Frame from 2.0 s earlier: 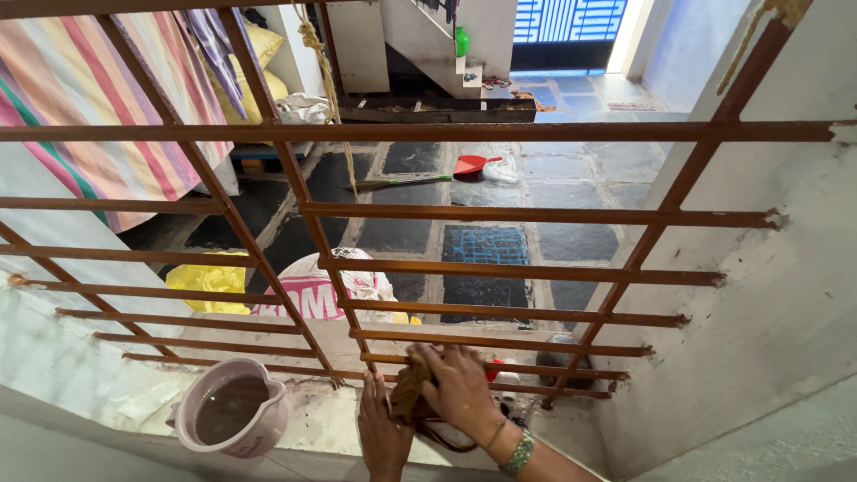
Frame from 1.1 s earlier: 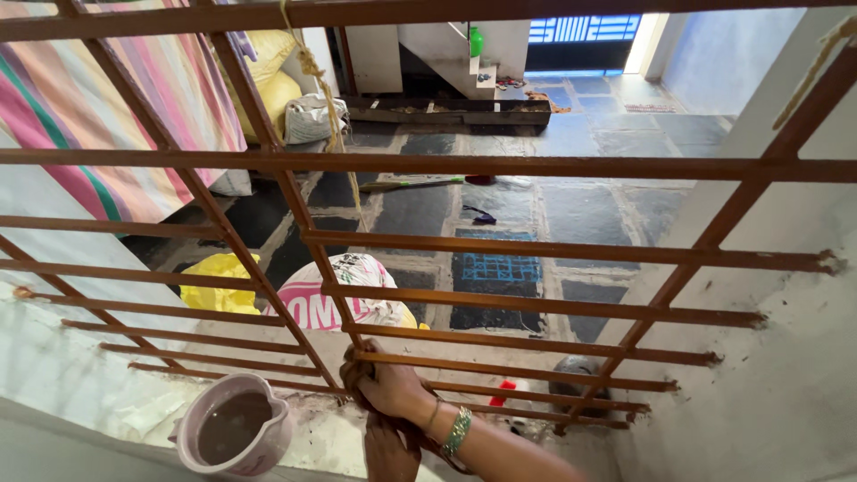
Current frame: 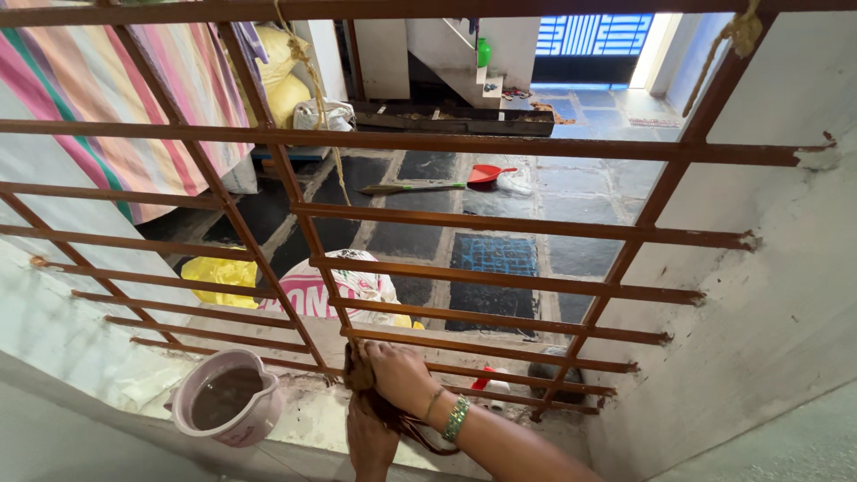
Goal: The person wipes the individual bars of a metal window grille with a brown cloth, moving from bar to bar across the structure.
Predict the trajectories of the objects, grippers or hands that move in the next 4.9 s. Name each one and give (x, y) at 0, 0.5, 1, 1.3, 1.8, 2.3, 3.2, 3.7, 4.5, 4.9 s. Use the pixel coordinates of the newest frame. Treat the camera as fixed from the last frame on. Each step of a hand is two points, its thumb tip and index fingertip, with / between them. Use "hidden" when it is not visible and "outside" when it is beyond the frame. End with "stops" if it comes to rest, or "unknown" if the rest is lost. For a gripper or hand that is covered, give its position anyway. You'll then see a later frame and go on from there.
brown cloth: (364, 379) (433, 403) (488, 404) (489, 408) (483, 417) (494, 435) (390, 433) (334, 419) (360, 322) (366, 380)
left hand: (396, 407)/(367, 383) (386, 417)/(368, 378) (406, 403)/(406, 388) (444, 408)/(452, 398) (479, 430)/(493, 428) (439, 422)/(474, 416) (355, 431)/(385, 405) (339, 434)/(330, 413) (367, 336)/(372, 329) (368, 376)/(378, 368)
right hand: (376, 365)/(374, 341) (447, 401)/(437, 360) (522, 408)/(504, 363) (520, 406)/(505, 362) (489, 455)/(480, 382) (503, 451)/(482, 378) (485, 360)/(470, 328) (471, 334)/(483, 326) (473, 329)/(482, 321) (476, 325)/(484, 319)

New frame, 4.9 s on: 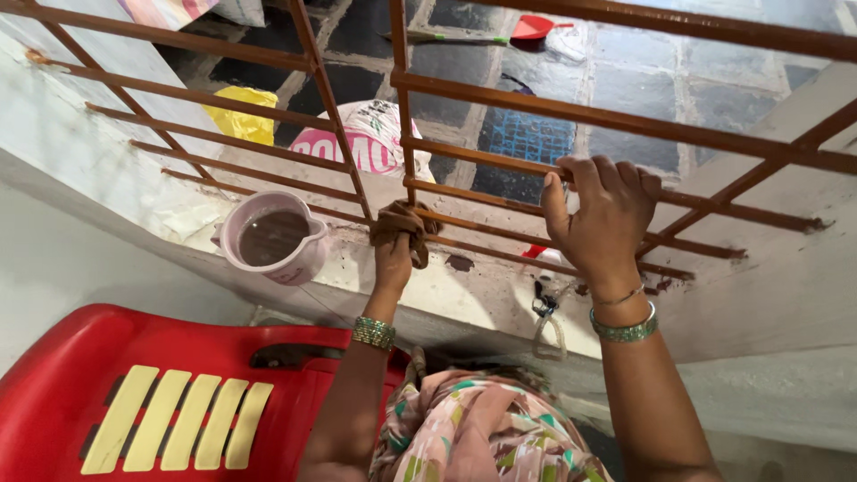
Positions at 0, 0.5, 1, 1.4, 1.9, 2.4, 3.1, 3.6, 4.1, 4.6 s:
brown cloth: (403, 228) (393, 221) (403, 241) (371, 294) (372, 249) (380, 250) (453, 267) (458, 262) (476, 252) (525, 269)
left hand: (406, 223)/(416, 217) (400, 224)/(408, 217) (407, 256)/(414, 254) (378, 299)/(379, 290) (413, 245)/(396, 231) (425, 241)/(420, 236) (517, 282)/(513, 264) (469, 259)/(458, 266) (516, 248)/(494, 253) (599, 278)/(576, 276)
right hand: (554, 171)/(563, 166) (551, 172)/(564, 165) (556, 172)/(563, 161) (562, 178)/(569, 166) (562, 185)/(567, 172) (567, 182)/(569, 176) (568, 181)/(572, 173) (584, 195)/(618, 181) (610, 197)/(627, 179) (616, 200)/(635, 183)

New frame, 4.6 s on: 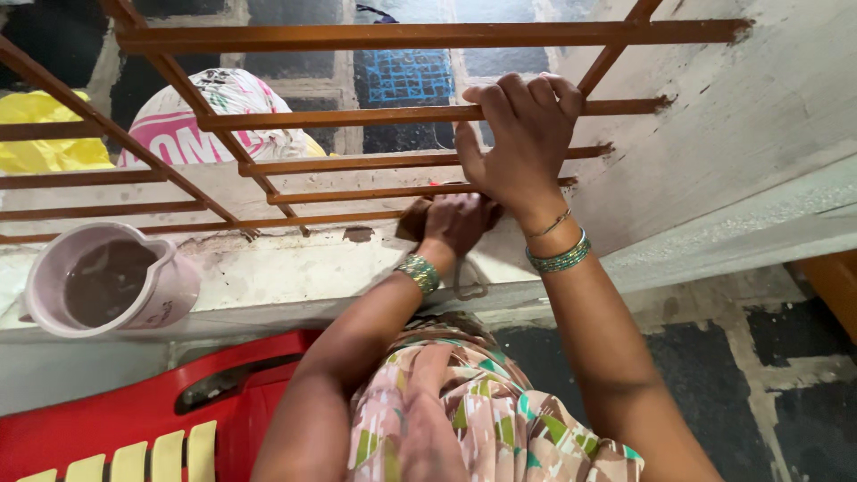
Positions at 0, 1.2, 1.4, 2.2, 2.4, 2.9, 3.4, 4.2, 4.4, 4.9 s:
brown cloth: (420, 216) (347, 243) (352, 234) (515, 250) (472, 200) (472, 226) (494, 220) (509, 232) (512, 212) (506, 229)
left hand: (493, 203)/(472, 207) (270, 252)/(327, 203) (265, 243)/(348, 197) (373, 255)/(378, 247) (389, 221)/(387, 208) (398, 189)/(377, 210) (393, 190)/(376, 208) stops
right hand: (462, 121)/(473, 97) (434, 211)/(437, 178) (437, 267)/(434, 232) (529, 262)/(525, 213) (444, 233)/(443, 194) (446, 213)/(452, 186) (494, 239)/(493, 205) (497, 202)/(515, 187) (508, 217)/(526, 185) (502, 235)/(512, 206)

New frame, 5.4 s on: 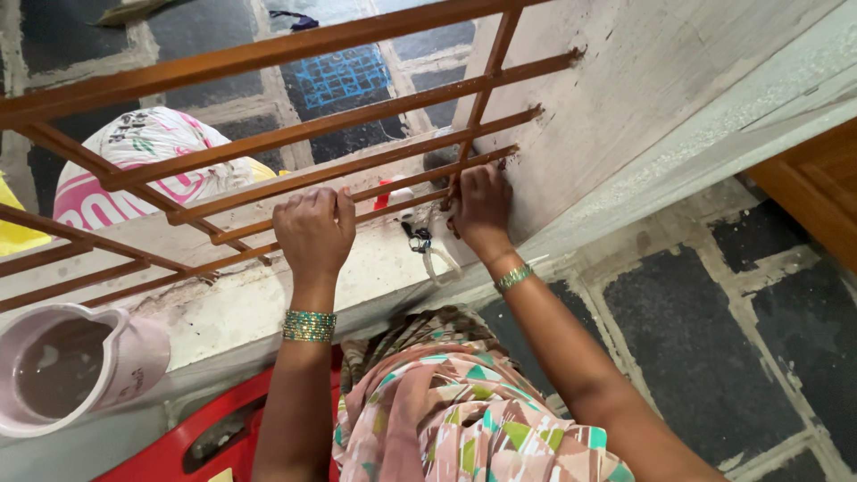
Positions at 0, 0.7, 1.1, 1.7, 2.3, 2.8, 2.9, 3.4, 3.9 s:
brown cloth: (466, 195) (467, 196) (468, 199) (476, 227) (481, 204) (466, 214) (467, 219) (426, 236) (482, 228)
right hand: (458, 196)/(465, 172) (463, 199)/(465, 174) (464, 203)/(465, 180) (458, 193)/(463, 179) (476, 238)/(474, 213) (472, 234)/(463, 217) (481, 245)/(468, 229) (424, 256)/(422, 239) (487, 257)/(477, 238)

